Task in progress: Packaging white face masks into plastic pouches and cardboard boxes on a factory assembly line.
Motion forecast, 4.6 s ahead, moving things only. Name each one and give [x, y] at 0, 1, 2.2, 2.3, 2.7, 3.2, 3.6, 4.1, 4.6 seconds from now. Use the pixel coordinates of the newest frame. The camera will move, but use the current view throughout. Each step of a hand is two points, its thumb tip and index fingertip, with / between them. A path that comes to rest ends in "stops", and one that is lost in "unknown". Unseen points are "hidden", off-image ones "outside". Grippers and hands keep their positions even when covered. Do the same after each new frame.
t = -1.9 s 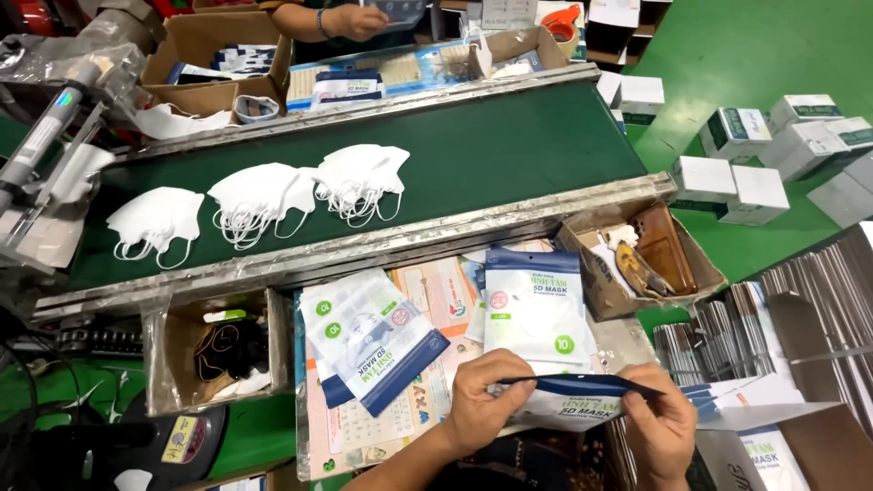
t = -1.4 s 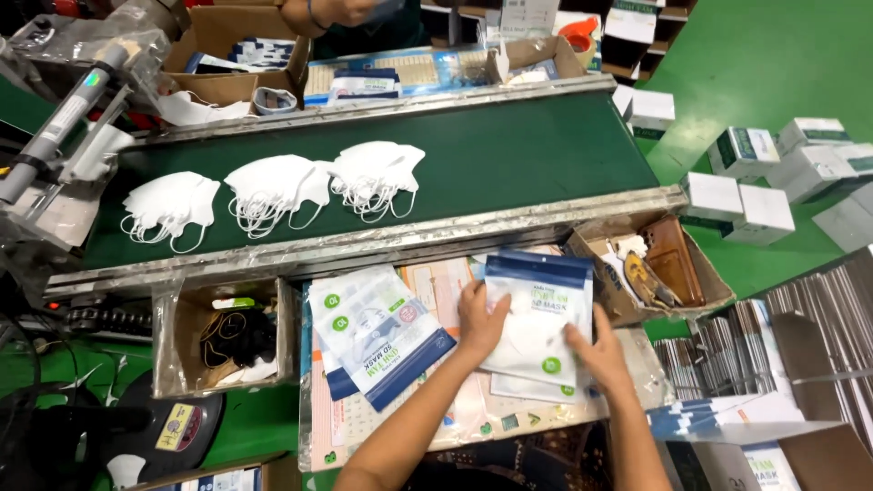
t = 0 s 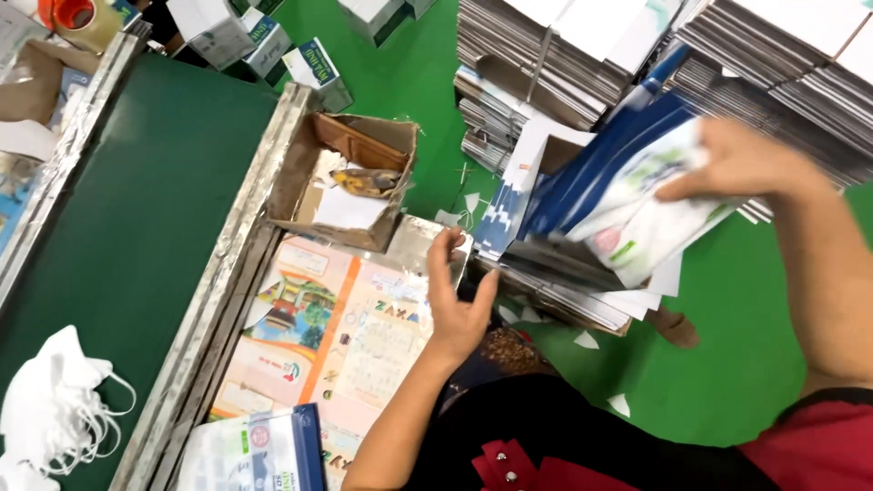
printed white cardboard box: [566, 211] [540, 237] [563, 205] [562, 203] [567, 200] [546, 217] [541, 217] [541, 217] [543, 207]
orange tape dispenser: hidden [641, 213] [641, 213] [641, 213] [640, 192] [590, 183] [587, 195] [590, 209] [590, 208]
left hand: [494, 274]/[448, 229] [563, 214]/[560, 212] [543, 210]/[540, 171] [545, 197]/[548, 167] [545, 190]/[548, 169] [544, 191]/[543, 175] [529, 133]/[545, 157] [521, 143]/[520, 148] [546, 168]/[526, 159]
right hand: [663, 197]/[655, 168] [558, 236]/[550, 234] [589, 225]/[577, 215] [595, 224]/[582, 218] [612, 225]/[635, 211] [620, 208]/[610, 182] [613, 218]/[600, 199] [619, 220]/[611, 218] [609, 214]/[606, 216]

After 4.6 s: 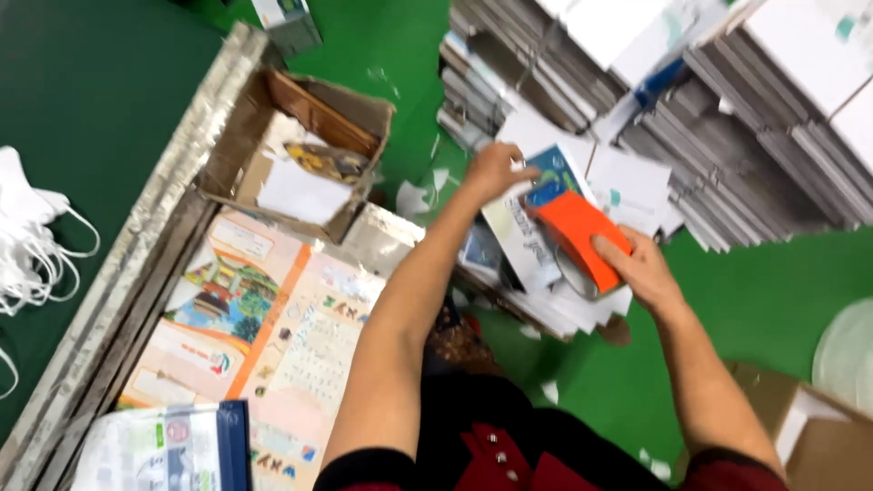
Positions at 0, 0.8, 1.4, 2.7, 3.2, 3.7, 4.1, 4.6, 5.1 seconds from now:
printed white cardboard box: [532, 225] [530, 200] outside outside stops
orange tape dispenser: [580, 235] [597, 320] [588, 218] [525, 279] stops
stack of white masks: [34, 225] [34, 225] [34, 225] [341, 341] [349, 378] [373, 391] [316, 364] [343, 358] [328, 372]
blue and white mask pouch: [166, 447] [166, 447] [166, 447] [166, 447] [166, 447] [166, 447] [176, 459] [199, 418] [227, 358]
left hand: [541, 180]/[520, 164] [557, 245]/[553, 217] [151, 154]/[4, 112] [281, 410]/[262, 386] [299, 445]/[245, 438] outside outside outside [239, 448]/[217, 423]
right hand: [598, 244]/[593, 243] [597, 328]/[628, 321] [576, 235]/[601, 223] [292, 406]/[270, 362] [335, 404]/[314, 406] [309, 437]/[271, 456] [241, 411]/[224, 393] [256, 406]/[243, 390] [272, 408]/[250, 372]

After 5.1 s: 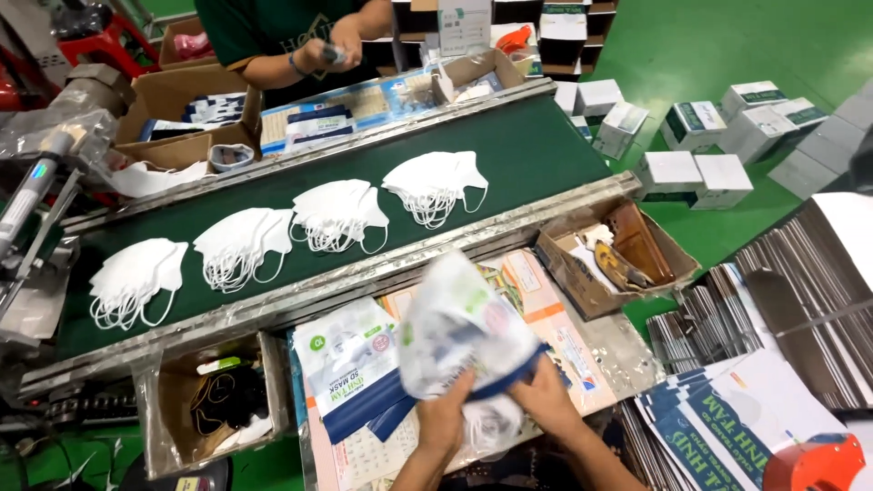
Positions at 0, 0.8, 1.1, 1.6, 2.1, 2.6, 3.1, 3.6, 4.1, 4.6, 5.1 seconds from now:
stack of white masks: [434, 184] [434, 184] [434, 184] [434, 184] [434, 184] [434, 184] [463, 139] [468, 342] [462, 393] [469, 403] [463, 381]
blue and white mask pouch: [464, 331] [555, 363] [556, 408] [551, 417] [569, 360] [535, 294] stops
blue and white mask pouch: hidden [487, 364] [487, 364] [487, 364] [464, 355] [363, 343] [357, 341] [340, 365] [340, 365] [340, 365] [358, 348]
left hand: [473, 379]/[464, 355] [573, 457]/[567, 427] [526, 415]/[524, 407] [505, 405]/[506, 405] [522, 408]/[510, 378] [333, 376]/[329, 359] [386, 382]/[356, 351] [472, 373]/[463, 346] [476, 417]/[455, 383] [428, 405]/[423, 399] [383, 405]/[386, 402]
right hand: [503, 378]/[507, 345] [587, 381]/[574, 360] [586, 431]/[566, 416] [593, 400]/[590, 391] [586, 315]/[585, 306] [538, 146]/[562, 125] [527, 163]/[551, 122] [504, 370]/[500, 313] [496, 406]/[479, 380] [506, 403]/[484, 387] [485, 358]/[482, 339]

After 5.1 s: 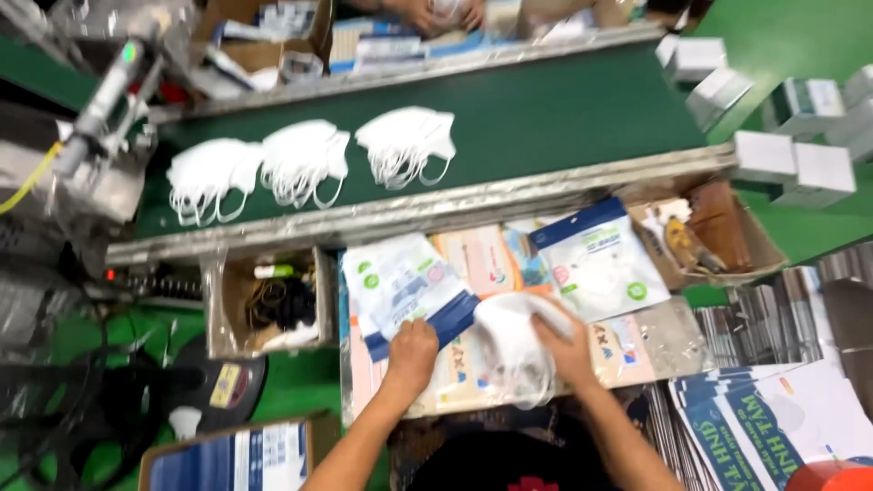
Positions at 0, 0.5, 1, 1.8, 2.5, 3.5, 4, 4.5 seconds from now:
stack of white masks: [518, 341] [524, 353] [580, 385] [735, 369] hidden hidden hidden hidden
blue and white mask pouch: [412, 286] [414, 282] [535, 294] [702, 349] [851, 429] [588, 266] [618, 268] [581, 243]
left hand: [424, 343]/[426, 340] [417, 319]/[417, 317] [542, 353]/[536, 362] [663, 379]/[666, 354] [754, 410]/[763, 402] [589, 285]/[562, 239] [628, 319]/[629, 268] [630, 319]/[647, 280]
right hand: [533, 321]/[533, 302] [520, 314]/[514, 299] [563, 326]/[564, 314] [704, 398]/[715, 376] [787, 484]/[831, 464] outside outside unknown

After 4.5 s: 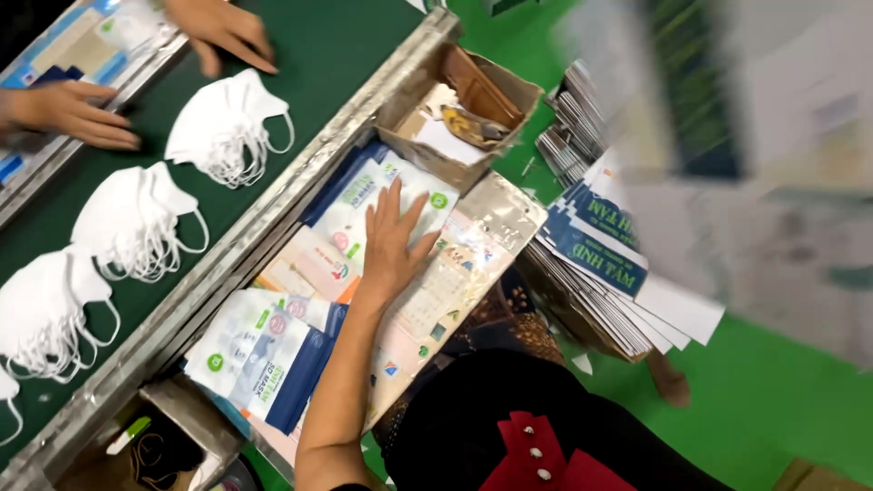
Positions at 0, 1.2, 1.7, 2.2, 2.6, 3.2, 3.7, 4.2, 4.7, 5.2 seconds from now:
orange tape dispenser: [683, 241] [683, 241] [683, 241] [683, 241] [683, 241] [708, 238] [716, 178] [487, 262] [491, 241] [543, 256]
printed white cardboard box: hidden [401, 393] [353, 317] [377, 315] [383, 333] [416, 325] [413, 324] [374, 387] stops
left hand: [434, 237]/[422, 194] [345, 431]/[296, 272] [254, 312]/[262, 263] [368, 346]/[370, 318] [322, 381]/[304, 325] [368, 298]/[370, 259] [376, 305]/[371, 265] [346, 299]/[330, 267] [324, 253]/[349, 267] [326, 252]/[336, 268]

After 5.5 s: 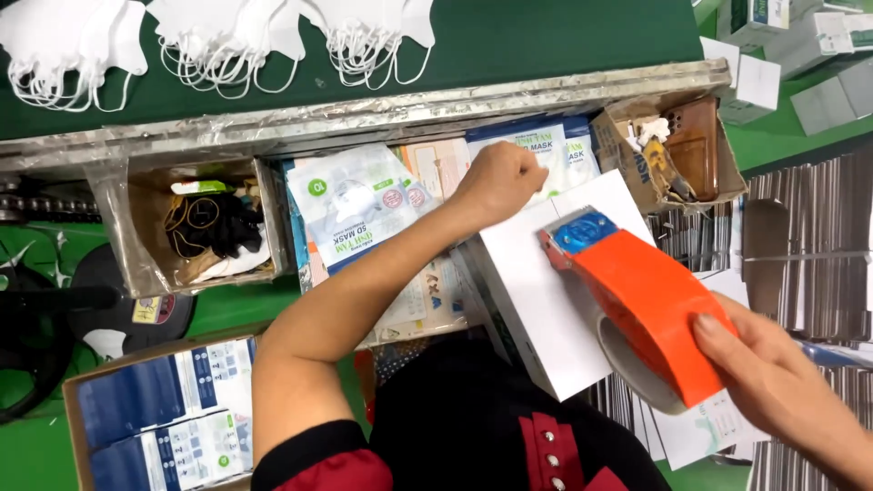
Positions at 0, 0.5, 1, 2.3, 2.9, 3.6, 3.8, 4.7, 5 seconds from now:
orange tape dispenser: [638, 307] [636, 296] [649, 466] hidden hidden hidden hidden [729, 442] [729, 442]
stack of white masks: [371, 34] [371, 34] [371, 34] [371, 34] [371, 34] [598, 149] [570, 213] [513, 247] [516, 297]
printed white cardboard box: [559, 293] [562, 296] [607, 259] [806, 341] [750, 378] [725, 366] stops
left hand: [549, 171]/[536, 188] [576, 199]/[532, 196] [584, 192]/[553, 188] [690, 240]/[690, 240] [603, 124]/[629, 60] [596, 138]/[613, 117] [568, 257]/[593, 212] [506, 264]/[506, 226] [483, 282]/[486, 270]
right hand: [709, 319]/[661, 305] [684, 307]/[645, 294] outside/[686, 490] outside [729, 405]/[756, 419] [642, 238]/[651, 191] [586, 226]/[581, 204] [527, 269]/[534, 242] [513, 299]/[500, 261]

